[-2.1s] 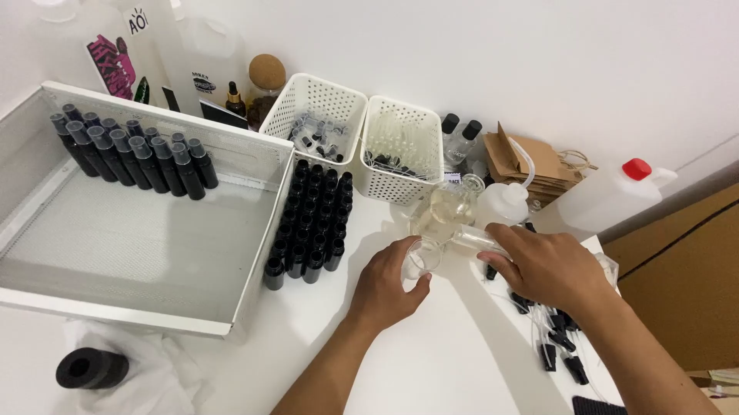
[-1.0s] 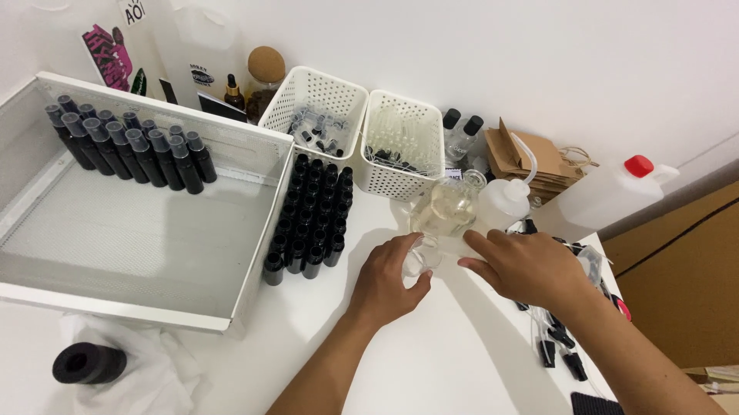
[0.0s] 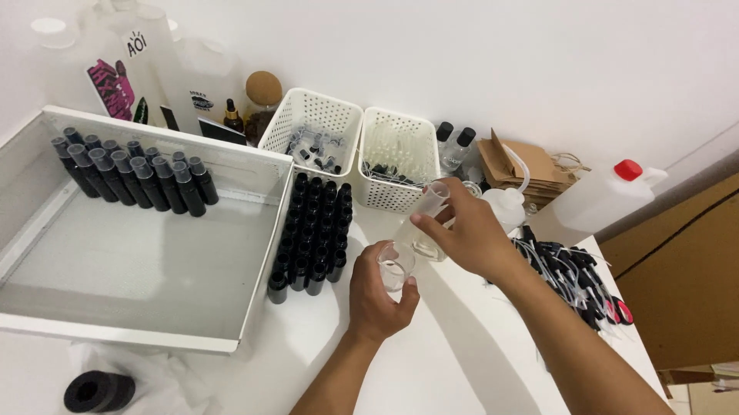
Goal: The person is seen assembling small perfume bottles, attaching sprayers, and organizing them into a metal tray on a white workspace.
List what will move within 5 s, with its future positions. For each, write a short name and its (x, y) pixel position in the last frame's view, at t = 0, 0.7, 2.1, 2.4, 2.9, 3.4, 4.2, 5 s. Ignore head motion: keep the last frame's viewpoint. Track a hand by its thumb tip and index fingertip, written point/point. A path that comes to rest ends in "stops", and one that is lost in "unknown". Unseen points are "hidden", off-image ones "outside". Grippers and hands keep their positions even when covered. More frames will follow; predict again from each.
small glass beaker: (395, 267) (398, 269) (432, 279) (432, 279) (434, 279) (434, 281) (455, 271) (452, 269)
small black perfume bottle: (277, 287) (277, 287) (276, 269) (271, 273) (316, 325) (388, 326) (404, 279) (412, 273)
left hand: (410, 279)/(389, 242) (414, 281)/(393, 242) (268, 316)/(280, 271) (262, 314)/(274, 285) (316, 331)/(310, 328) (395, 321)/(380, 299) (409, 289)/(406, 269) (409, 278)/(415, 259)
right hand: (415, 219)/(428, 192) (408, 216)/(424, 189) (419, 298)/(433, 264) (419, 298)/(433, 267) (422, 294)/(437, 267) (421, 296)/(434, 271) (443, 290)/(469, 248) (445, 282)/(464, 256)

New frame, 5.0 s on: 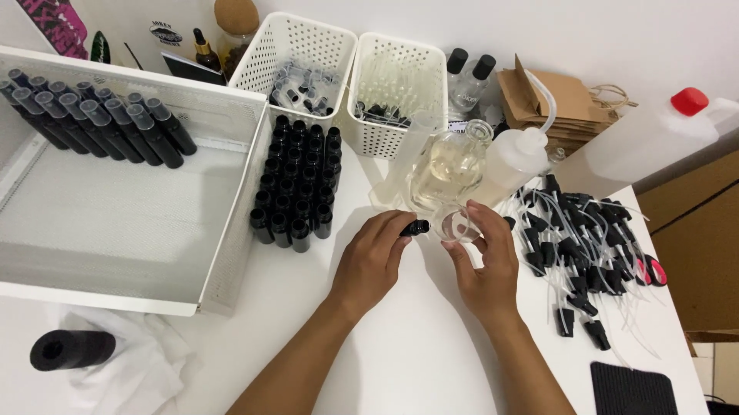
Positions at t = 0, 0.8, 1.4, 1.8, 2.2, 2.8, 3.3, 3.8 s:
small glass beaker: (456, 226) (448, 218) (446, 216) (443, 216) (440, 212) stops
right hand: (448, 240)/(470, 212) (443, 231)/(461, 202) (440, 229)/(453, 200) (442, 226)/(450, 199) (441, 223)/(448, 195) stops

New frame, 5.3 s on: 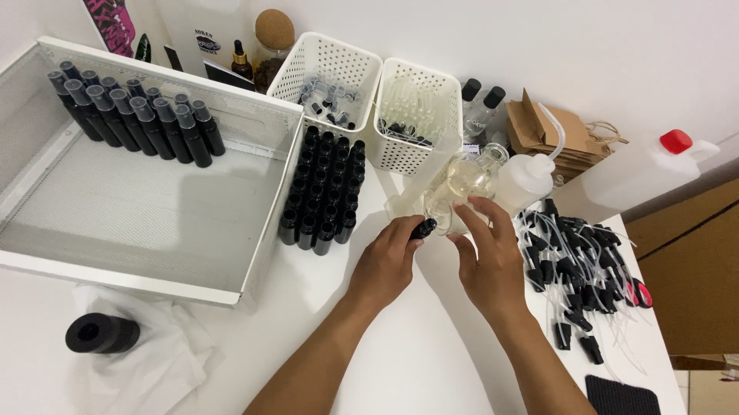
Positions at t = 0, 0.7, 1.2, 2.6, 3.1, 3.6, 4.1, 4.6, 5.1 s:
small glass beaker: (447, 216) (446, 216) (445, 215) (495, 248) (459, 282) stops
small black perfume bottle: (419, 231) (418, 231) (418, 230) (409, 226) (406, 226) (404, 224) (405, 225) stops
black sprayer with dip tube: hidden hidden hidden hidden (512, 244) (508, 245) (595, 223) (578, 216) (504, 197)
left hand: (416, 239)/(422, 220) (417, 240)/(421, 219) (416, 239)/(421, 218) (412, 236)/(413, 213) (411, 236)/(409, 214) (409, 233)/(404, 212) (409, 233)/(405, 213) (409, 234)/(408, 213) (414, 233)/(414, 210)
right hand: (455, 232)/(456, 207) (453, 230)/(452, 206) (452, 229)/(449, 207) (471, 262)/(504, 225) (465, 308)/(487, 253) (504, 252)/(502, 240) (584, 225)/(592, 216) (558, 206)/(551, 216) (485, 200)/(489, 190)

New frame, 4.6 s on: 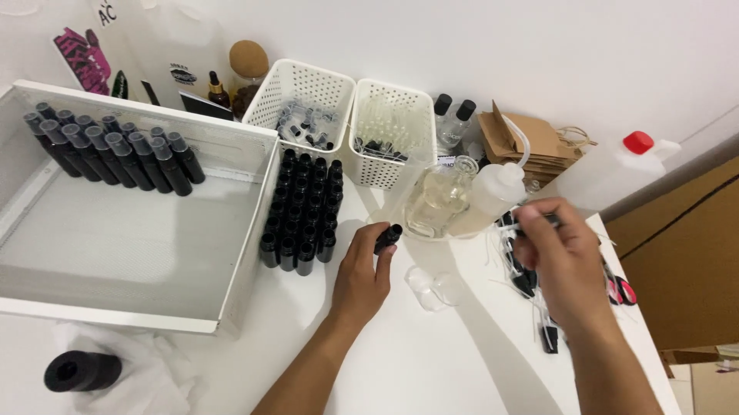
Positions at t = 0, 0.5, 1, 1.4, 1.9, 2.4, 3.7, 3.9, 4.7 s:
small black perfume bottle: (386, 240) (389, 240) (382, 238) (388, 239) (396, 246) (392, 249) (417, 225) (421, 230) (421, 230)
black sprayer with dip tube: (545, 220) (475, 206) (506, 203) (450, 211) (433, 228) (417, 239) (442, 217) stops
left hand: (389, 248)/(387, 227) (393, 246)/(391, 224) (383, 244)/(384, 223) (386, 244)/(391, 224) (391, 256)/(397, 231) (388, 258)/(395, 235) (429, 228)/(425, 210) (437, 234)/(432, 215) (417, 224)/(430, 222)
right hand: (527, 211)/(521, 221) (458, 210)/(461, 200) (492, 200)/(487, 202) (436, 217)/(442, 205) (425, 241)/(417, 223) (409, 251)/(401, 234) (432, 216)/(432, 209) (429, 211)/(442, 224) (434, 229)/(425, 211)

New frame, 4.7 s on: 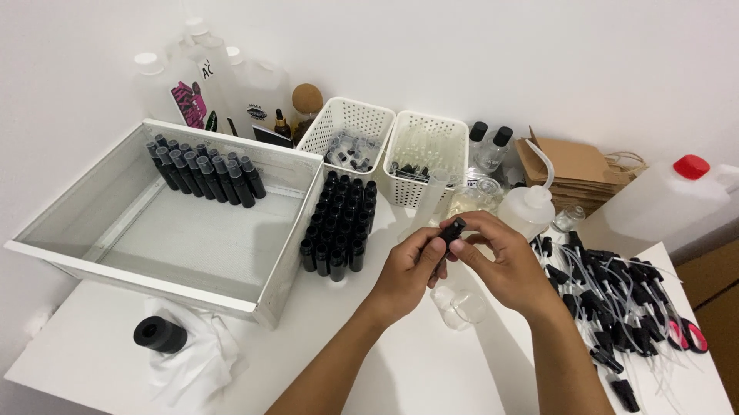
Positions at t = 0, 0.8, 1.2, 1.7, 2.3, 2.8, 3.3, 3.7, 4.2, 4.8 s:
small black perfume bottle: (442, 244) (440, 260) (442, 246) (446, 248) (444, 243) (446, 236) (508, 228) (515, 224) (504, 226) (467, 244)
black sprayer with dip tube: (455, 228) (458, 224) (458, 225) (471, 233) (475, 225) (471, 214) (536, 190) (540, 187) (527, 189) (472, 203)
left hand: (437, 238)/(452, 238) (438, 239)/(457, 244) (464, 256)/(450, 239) (466, 258)/(459, 240) (467, 247)/(457, 234) (462, 242)/(446, 219) (375, 165)/(383, 156) (333, 153)/(336, 150) (342, 157)/(344, 152) (368, 101)/(373, 126)
right hand: (450, 243)/(444, 226) (448, 243)/(442, 222) (447, 247)/(453, 234) (451, 251)/(457, 229) (466, 235)/(455, 220) (462, 239)/(453, 212) (529, 213)/(516, 195) (539, 217)/(527, 205) (525, 221)/(514, 206) (476, 230)/(461, 220)

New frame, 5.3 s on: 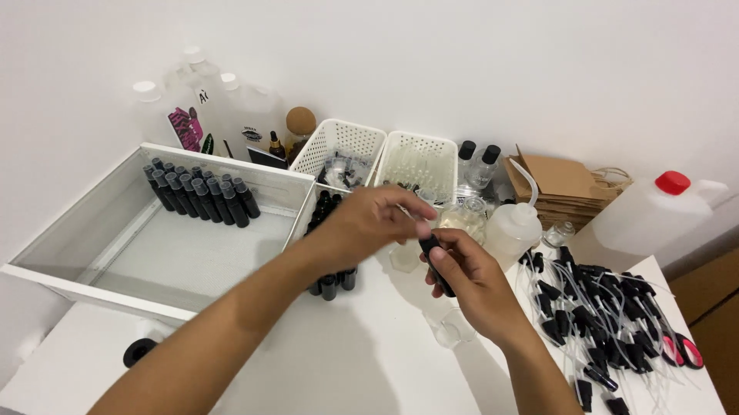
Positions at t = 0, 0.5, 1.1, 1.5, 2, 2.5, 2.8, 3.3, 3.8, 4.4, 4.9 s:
clear graduated cylinder: (406, 248) (406, 248) (406, 248) (406, 248) (406, 248) (406, 248) (406, 248) (415, 228) (402, 240) stops
small black perfume bottle: (441, 272) (457, 284) (313, 203) (253, 216) stops
black sprayer with dip tube: (428, 242) (369, 211) (292, 171) (267, 188) (250, 200) (242, 194) stops
small clear plastic cap: (423, 228) (361, 200) (287, 165) (264, 183) (249, 196) (241, 191) stops
large glass bottle of pale liquid: (462, 224) (462, 224) (462, 224) (462, 224) (462, 224) (462, 224) (462, 224) (455, 234) (448, 246) (466, 240) (476, 233)
left hand: (431, 230)/(435, 217) (464, 290)/(470, 245) (305, 180)/(308, 168) (248, 200)/(251, 199) (240, 196)/(249, 195) (380, 237)/(380, 227) (420, 275)/(409, 247) (405, 267)/(400, 252) (396, 278)/(395, 261) (400, 282)/(395, 259) (400, 282)/(396, 257)
right hand: (438, 253)/(424, 240) (454, 259)/(443, 294) (496, 235)/(445, 235) (457, 240)/(428, 244) (463, 239)/(436, 241) (510, 228)/(524, 201) (464, 251)/(504, 197) (451, 259)/(485, 211) (434, 279)/(482, 221) (458, 273)/(501, 210) (483, 258)/(535, 192)

